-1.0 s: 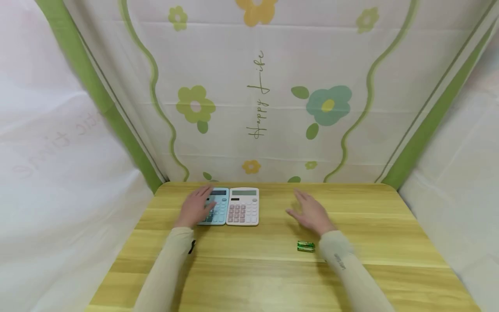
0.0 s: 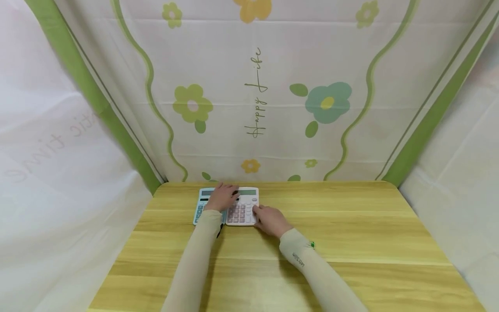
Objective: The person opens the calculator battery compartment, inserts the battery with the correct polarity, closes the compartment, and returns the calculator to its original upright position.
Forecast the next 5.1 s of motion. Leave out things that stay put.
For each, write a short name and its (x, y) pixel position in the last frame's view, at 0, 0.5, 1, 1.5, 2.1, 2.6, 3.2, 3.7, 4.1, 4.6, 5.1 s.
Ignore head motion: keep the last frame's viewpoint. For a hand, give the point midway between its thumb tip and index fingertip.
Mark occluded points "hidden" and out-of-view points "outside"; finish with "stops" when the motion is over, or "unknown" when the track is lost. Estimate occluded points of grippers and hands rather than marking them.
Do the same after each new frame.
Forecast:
pink calculator: (243, 206) (250, 210) (264, 217) (272, 221) (276, 223) (276, 223) (276, 222) (276, 221) (275, 219) (278, 218) (279, 216)
left hand: (239, 192) (246, 196) (259, 202) (266, 205) (269, 207) (260, 212) (263, 213) (264, 210) (265, 208) (271, 204) (273, 204)
right hand: (254, 223) (263, 227) (279, 235) (287, 239) (291, 243) (290, 231) (290, 232) (289, 233) (284, 235) (282, 234) (279, 229)

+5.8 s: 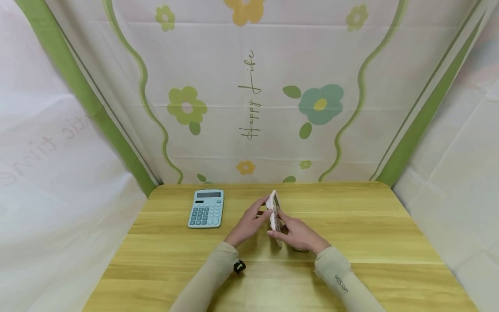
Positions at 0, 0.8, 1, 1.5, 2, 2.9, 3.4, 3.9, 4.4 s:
pale pink battery cover: hidden hidden hidden hidden (286, 205) (277, 208) stops
left hand: (271, 203) (274, 206) (276, 210) (280, 227) (280, 227) (271, 227) stops
right hand: (273, 221) (275, 217) (278, 216) (285, 217) (289, 220) (287, 221) (287, 223) (287, 227) (287, 229)

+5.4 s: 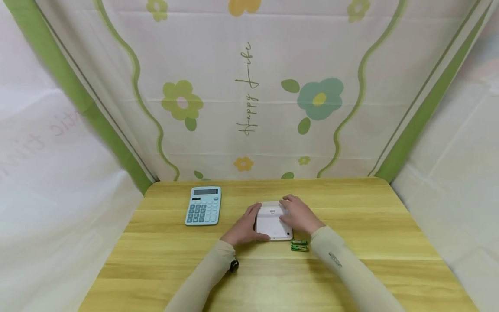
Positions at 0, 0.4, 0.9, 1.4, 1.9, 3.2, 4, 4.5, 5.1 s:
pale pink battery cover: (272, 207) (269, 208) (267, 207) (267, 207) (267, 206) (271, 206) (271, 205) (275, 201) (282, 202)
right hand: (280, 211) (272, 213) (271, 213) (271, 213) (271, 213) (269, 209) (271, 209) (275, 203) (282, 201)

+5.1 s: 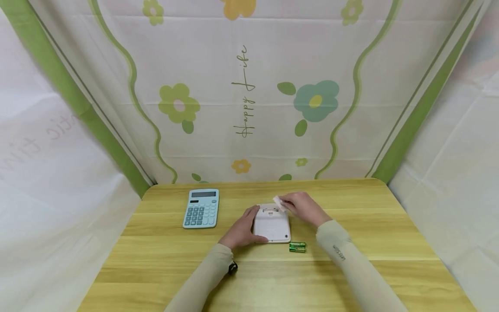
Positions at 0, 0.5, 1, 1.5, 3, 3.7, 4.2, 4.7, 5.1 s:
pale pink battery cover: (279, 204) (283, 205) (291, 205) (296, 209) stops
right hand: (280, 203) (285, 206) (293, 207) (300, 211) (302, 214) (290, 229) (291, 243) (292, 246) (294, 248)

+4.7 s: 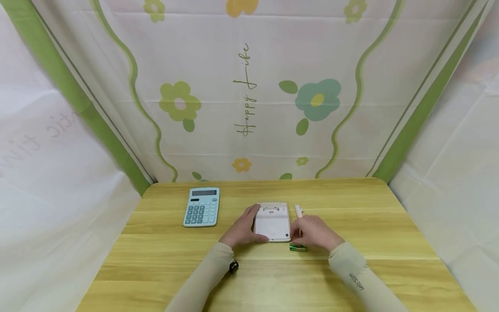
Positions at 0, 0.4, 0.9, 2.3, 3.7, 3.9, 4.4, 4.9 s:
green battery: (297, 244) (297, 245) (297, 243) (291, 210) (290, 207) (290, 205) (292, 212) (292, 210)
right hand: (293, 245) (295, 247) (296, 247) (289, 216) (289, 213) (289, 209) (289, 211) (289, 206)

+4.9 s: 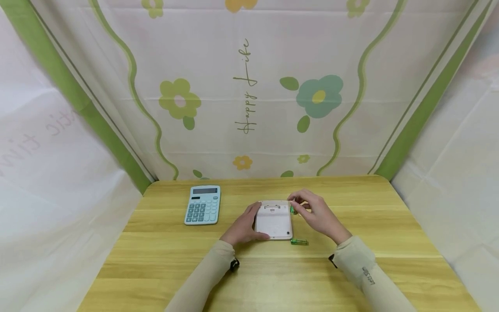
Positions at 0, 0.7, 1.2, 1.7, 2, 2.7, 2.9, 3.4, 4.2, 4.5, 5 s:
green battery: (293, 209) (292, 208) (293, 212) (294, 215) (293, 213) (290, 210) (290, 208) (282, 197) (273, 201) (271, 205) (271, 206)
right hand: (290, 204) (290, 205) (290, 208) (292, 212) (291, 210) (289, 212) (289, 209) (280, 198) (267, 205) stops

